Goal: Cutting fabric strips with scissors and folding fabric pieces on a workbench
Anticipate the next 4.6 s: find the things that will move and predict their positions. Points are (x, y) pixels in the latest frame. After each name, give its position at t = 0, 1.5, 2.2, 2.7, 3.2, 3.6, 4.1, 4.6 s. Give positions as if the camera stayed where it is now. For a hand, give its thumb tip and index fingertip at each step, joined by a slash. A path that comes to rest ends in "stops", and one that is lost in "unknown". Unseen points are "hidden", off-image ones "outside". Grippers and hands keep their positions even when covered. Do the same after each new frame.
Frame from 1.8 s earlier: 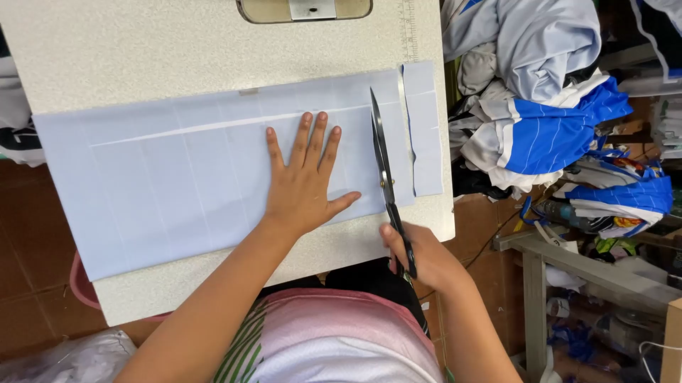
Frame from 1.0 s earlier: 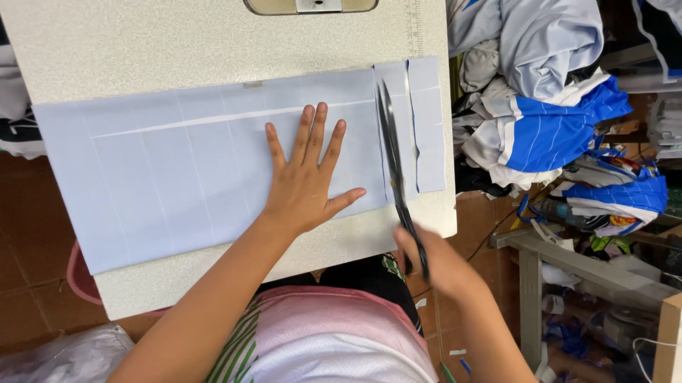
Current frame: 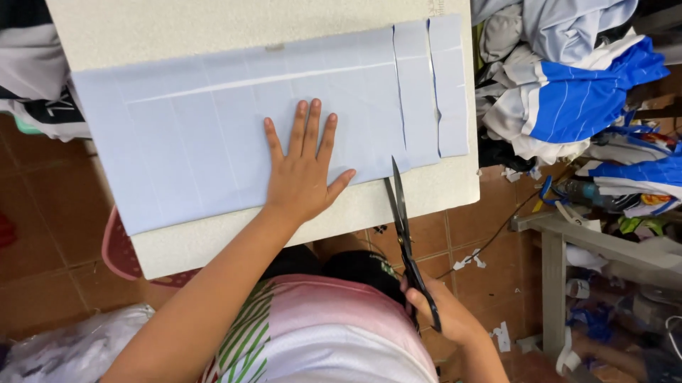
black tailor's scissors: (404, 238) (390, 220) (383, 179) (381, 161) (376, 133) (373, 115) (393, 285) (353, 224)
left hand: (356, 170)/(334, 113) (373, 174)/(373, 179) (364, 162)/(346, 94) (364, 161)/(346, 93) (364, 159)/(343, 92) (367, 159)/(342, 93) (330, 194)/(323, 187) (332, 182)/(329, 185)
right hand: (407, 289)/(400, 294) (378, 263)/(394, 286) (370, 224)/(388, 246) (376, 203)/(392, 236) (363, 172)/(377, 208) (358, 151)/(376, 188) (407, 338)/(408, 335) (343, 271)/(353, 286)

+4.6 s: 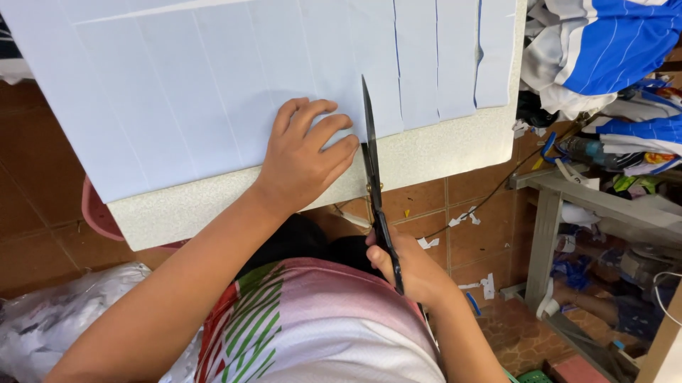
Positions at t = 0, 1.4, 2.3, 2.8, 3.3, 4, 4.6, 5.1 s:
black tailor's scissors: (374, 188) (371, 144) (363, 99) (366, 105) (362, 78) (360, 242) (339, 218) (330, 185)
large folded light blue fabric: (218, 74) (215, 83) (207, 84) (206, 78) (192, 69) (184, 91) stops
left hand: (353, 138)/(351, 142) (352, 140)/(351, 146) (345, 103)/outside (343, 102)/outside (344, 106)/outside (308, 159)/(304, 162) (307, 161)/(305, 170) (311, 141)/(269, 51)
right hand: (365, 243)/(372, 257) (357, 199)/(367, 225) (348, 155)/(366, 193) (349, 157)/(372, 200) (352, 144)/(371, 188) (365, 302)/(357, 306) (323, 266)/(337, 287) (318, 244)/(337, 269)

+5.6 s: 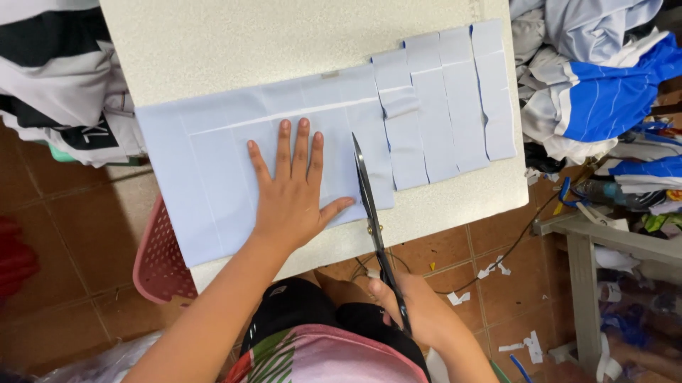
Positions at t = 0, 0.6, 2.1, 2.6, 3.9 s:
black tailor's scissors: (375, 229) (361, 186) (490, 236) (480, 206) (515, 153)
large folded light blue fabric: (266, 162) (266, 162) (266, 162) (261, 162) (367, 147)
bunch of light blue fabric strips: (445, 104) (445, 104) (359, 27) (270, 24) (270, 24)
left hand: (356, 202)/(321, 134) (354, 203)/(318, 134) (355, 14)/outside (326, 207)/(307, 131) (270, 161)/(206, 148)
right hand: (370, 278)/(383, 307) (347, 232)/(370, 264) (471, 288)/(501, 325) (460, 257)/(467, 285) (518, 200)/(559, 215)

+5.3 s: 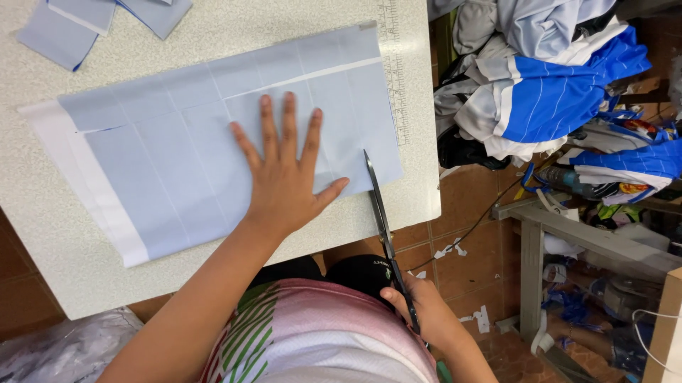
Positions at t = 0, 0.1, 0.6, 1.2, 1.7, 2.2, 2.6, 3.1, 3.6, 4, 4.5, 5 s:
black tailor's scissors: (386, 237) (385, 237) (380, 204) (384, 202) (373, 163) (359, 116) (340, 180) (337, 168) (337, 153) (334, 152) (338, 153) (341, 163)
left hand: (351, 179)/(328, 119) (360, 191)/(347, 162) (361, 189)/(352, 194) (345, 121)/(327, 72) (342, 118)/(320, 61) (317, 118)/(294, 62) (197, 160)/(146, 115) (86, 141)/(69, 132) (94, 147)/(80, 146) (82, 150)/(81, 153) (88, 147)/(86, 144) (107, 137)/(109, 128)
right hand: (382, 288)/(392, 300) (381, 286)/(397, 303) (376, 261)/(379, 271) (381, 252)/(393, 273) (366, 212)/(387, 240) (354, 167)/(375, 208) (342, 231)/(361, 255) (337, 221)/(354, 246) (336, 199)/(355, 238) (332, 197)/(358, 247) (333, 210)/(353, 239) (337, 218)/(358, 245)

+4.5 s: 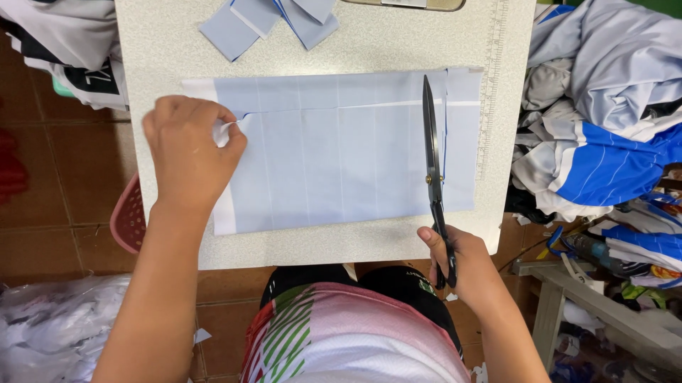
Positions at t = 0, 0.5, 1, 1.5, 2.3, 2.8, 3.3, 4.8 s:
black tailor's scissors: (434, 179) (432, 188) (441, 193) (448, 214) (433, 235) (439, 232) (432, 230) (431, 220)
large folded light blue fabric: (322, 151) (323, 150) (323, 148) (311, 163) (306, 158) (303, 156) (304, 153) (318, 157)
left hand: (228, 128)/(228, 126) (243, 123)/(247, 116) (239, 110)/(248, 111) (280, 165)/(246, 127) (358, 164)/(354, 120) (376, 128)/(378, 126) (389, 120)/(393, 129) (296, 144)/(304, 134)
right hand: (420, 228)/(429, 258) (420, 236)/(431, 265) (423, 243)/(434, 271) (429, 258)/(436, 289) (418, 279)/(429, 307) (421, 280)/(426, 301) (415, 279)/(425, 299) (410, 258)/(429, 290)

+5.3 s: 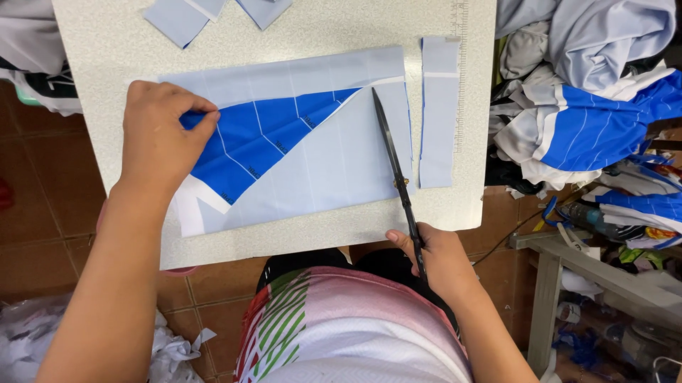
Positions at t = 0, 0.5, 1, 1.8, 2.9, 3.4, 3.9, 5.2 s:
black tailor's scissors: (401, 183) (401, 181) (406, 187) (402, 235) (402, 222) (399, 218) (381, 180) (388, 258)
large folded light blue fabric: (282, 140) (284, 139) (277, 142) (277, 152) (277, 162) (274, 161) (269, 163) (206, 137)
left hand: (215, 114)/(216, 115) (290, 168)/(289, 140) (340, 172)/(314, 115) (352, 178)/(311, 123) (360, 194)/(311, 137) (359, 194)/(310, 137) (357, 192)/(308, 136) (315, 147)/(251, 95)
right hand: (389, 231)/(408, 257) (387, 224)/(406, 254) (395, 238)/(410, 262) (406, 295)/(412, 292) (400, 277)/(404, 279) (392, 268)/(414, 285) (377, 237)/(394, 255) (400, 305)/(389, 297)

